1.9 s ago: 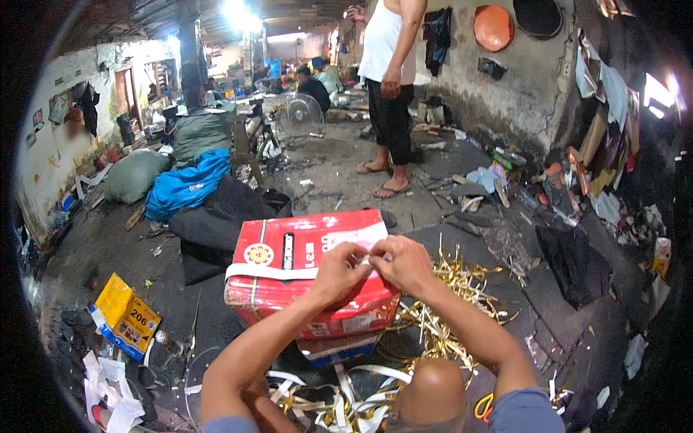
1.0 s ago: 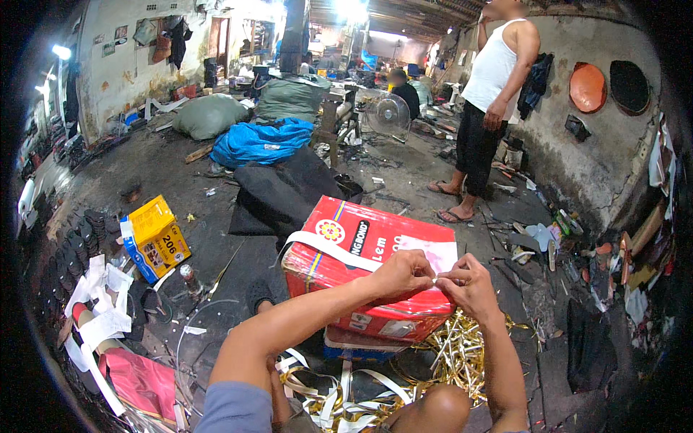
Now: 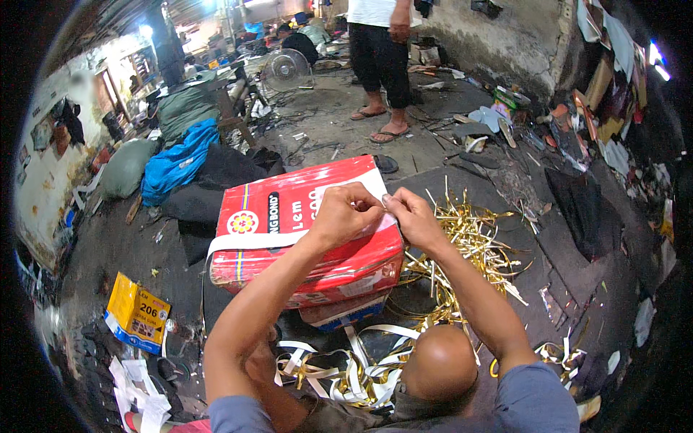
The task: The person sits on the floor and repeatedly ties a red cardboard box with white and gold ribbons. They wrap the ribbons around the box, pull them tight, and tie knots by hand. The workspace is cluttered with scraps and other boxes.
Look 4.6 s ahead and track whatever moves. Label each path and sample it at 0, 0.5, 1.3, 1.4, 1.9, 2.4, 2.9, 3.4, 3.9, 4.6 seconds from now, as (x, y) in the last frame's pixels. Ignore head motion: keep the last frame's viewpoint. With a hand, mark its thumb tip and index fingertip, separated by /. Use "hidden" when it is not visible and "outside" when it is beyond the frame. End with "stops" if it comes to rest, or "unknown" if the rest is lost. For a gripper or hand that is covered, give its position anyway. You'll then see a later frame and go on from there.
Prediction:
white and gold ribbon strip: (276, 240) (287, 239) (281, 240) (281, 243) (371, 213) (383, 245) (373, 249) (380, 251) (393, 252) (443, 288)
left hand: (377, 209)/(375, 207) (389, 205)/(388, 205) (381, 209)/(382, 207) (380, 210)/(382, 207) (377, 207)/(378, 205) (371, 210)/(375, 209) (360, 210)/(368, 205) (357, 211)/(370, 205) (367, 215)/(378, 208) (418, 311)/(415, 302)
right hand: (386, 197)/(391, 211) (409, 189)/(405, 216) (391, 200)/(392, 209) (392, 208)/(394, 216) (399, 245)/(396, 252) (397, 276)/(401, 277) (405, 284)/(411, 282) (414, 282)/(412, 284) (425, 288)/(426, 287) (453, 275)/(454, 275)

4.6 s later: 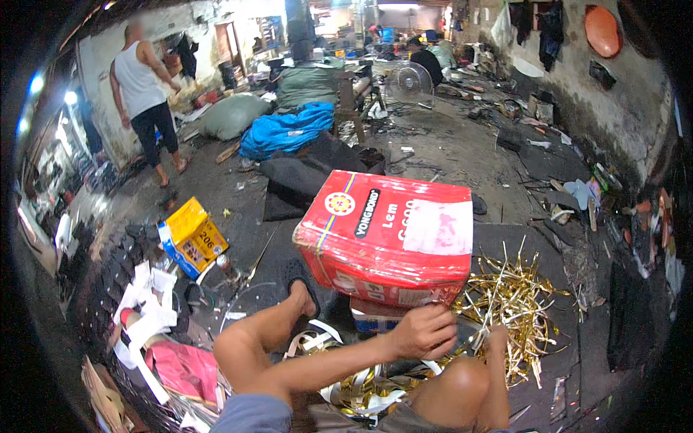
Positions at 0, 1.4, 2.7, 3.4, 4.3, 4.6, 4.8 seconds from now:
white and gold ribbon strip: hidden (373, 271) (344, 219) (347, 216) (356, 227) (362, 231) (363, 229)
left hand: (450, 341)/(451, 331) (325, 300)/(334, 273) (449, 240)/(447, 236) (445, 236)/(444, 233) (465, 233)/(462, 234) stops
right hand: (491, 329)/(492, 329) (462, 269)/(458, 258) (456, 244)/(461, 237) (462, 235)/(465, 230) (473, 224)/(475, 241) (479, 230)/(478, 239) (499, 209)/(481, 235)

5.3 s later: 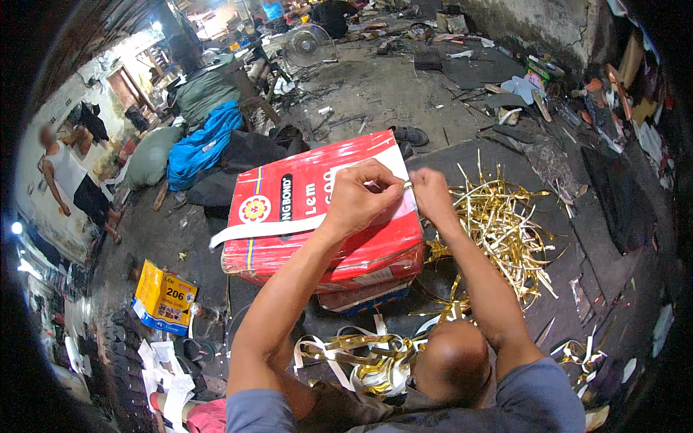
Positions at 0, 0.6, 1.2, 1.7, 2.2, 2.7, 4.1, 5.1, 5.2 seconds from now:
white and gold ribbon strip: (295, 225) (407, 222) (414, 229) (450, 248) (521, 255) hidden hidden hidden hidden
white and gold ribbon strip: hidden hidden hidden hidden hidden (377, 361) hidden (271, 225) (279, 216)
left hand: (398, 188)/(396, 188) (394, 187)/(393, 188) (395, 189)/(400, 187) (408, 200)/(419, 179) (374, 323)/(374, 313) (380, 343)/(375, 335) unknown
right hand: (411, 173)/(412, 182) (418, 263)/(421, 266) (428, 269)/(432, 272) (453, 264)/(457, 265) (548, 234)/(547, 234) (487, 310)/(486, 283) (390, 364)/(382, 324) (412, 197)/(412, 196) (395, 187)/(399, 188)

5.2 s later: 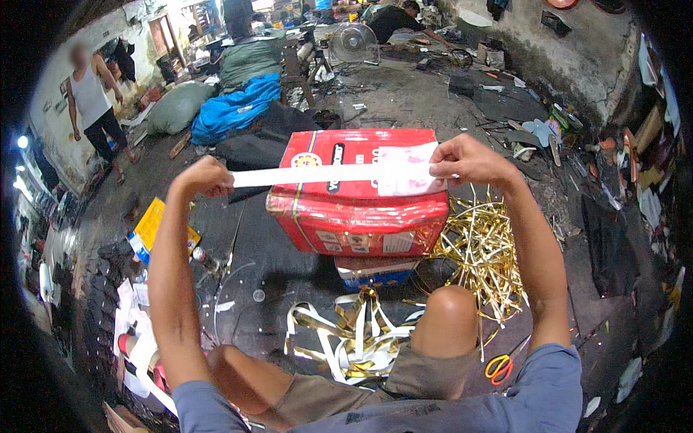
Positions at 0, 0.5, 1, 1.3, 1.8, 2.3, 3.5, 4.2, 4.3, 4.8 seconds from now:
white and gold ribbon strip: (330, 173) (320, 176) (324, 176) (318, 171) (326, 170) (328, 171) (341, 184) (361, 194) (367, 193) (450, 204)
left hand: (231, 179)/(228, 180) (424, 177)/(420, 163) (429, 182)/(426, 179) (425, 180)/(423, 175) (424, 172)/(420, 172) (431, 173)/(426, 175) (441, 175)/(438, 178) (435, 177)/(432, 180) (433, 178)/(430, 181) (450, 176)/(448, 176)
right hand: (432, 172)/(433, 174) (425, 175)/(432, 162) (440, 182)/(438, 172) (439, 178)/(445, 169) (444, 172)/(450, 166) (450, 161)/(460, 168) (446, 160)/(451, 165) (440, 217)/(431, 221) (440, 223)/(428, 226) (442, 251)/(445, 253)

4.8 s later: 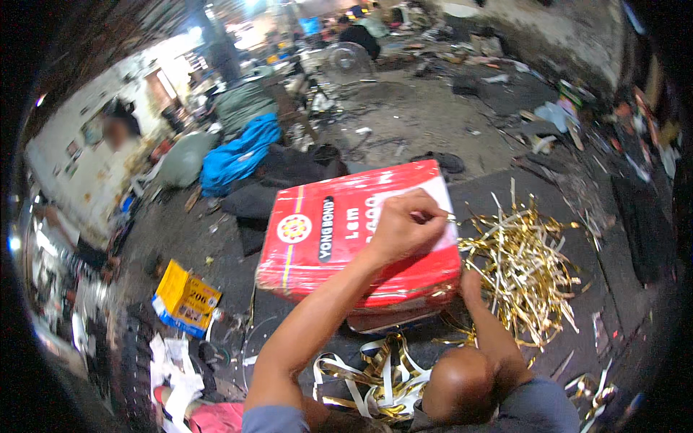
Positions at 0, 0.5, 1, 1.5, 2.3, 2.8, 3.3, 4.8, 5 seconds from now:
white and gold ribbon strip: (455, 233) (430, 257) (435, 255) (447, 275) (538, 270) hidden hidden hidden hidden
white and gold ribbon strip: hidden hidden hidden hidden hidden (387, 361) (368, 373) (304, 259) (313, 255)
left hand: (443, 218)/(440, 219) (417, 224)/(419, 222) (419, 227)/(424, 225) (413, 245)/(425, 222) (459, 305)/(460, 288) (388, 374)/(380, 364) (356, 382)/(348, 369) (232, 269)/(236, 276) (260, 223)/(252, 196)
right hand: (459, 277)/(462, 277) (445, 292)/(450, 290) (453, 293)/(460, 291) (467, 292)/(470, 291) (561, 257)/(550, 265) (489, 307)/(490, 300) (384, 371)/(387, 358) (424, 229)/(426, 233) (416, 226)/(418, 212)

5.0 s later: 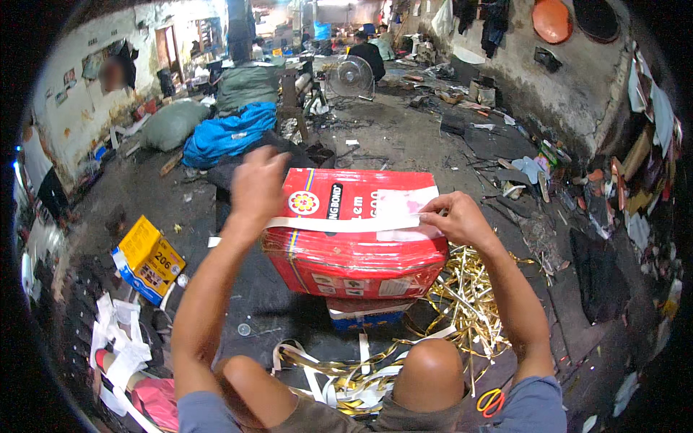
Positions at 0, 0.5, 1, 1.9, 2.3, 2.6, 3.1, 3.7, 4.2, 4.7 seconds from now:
white and gold ribbon strip: (325, 225) (320, 225) (326, 217) (319, 217) (326, 222) (329, 221) (329, 221) (325, 226) (338, 234) (411, 260)
left hand: (284, 183)/(285, 156) (421, 223)/(418, 215) (422, 225)/(420, 220) (418, 219)/(417, 216) (427, 221)/(425, 220) (432, 217)/(430, 219) (432, 218)/(429, 220) (430, 218)/(430, 218) (428, 219)/(427, 222) (424, 222)/(425, 221)
right hand: (423, 220)/(425, 211) (430, 223)/(435, 216) (435, 227)/(436, 222) (432, 211)/(437, 217) (438, 212)/(436, 227) (448, 210)/(439, 228) (438, 200)/(435, 211) (427, 230)/(424, 241) (415, 270)/(414, 273) (407, 294)/(408, 296)

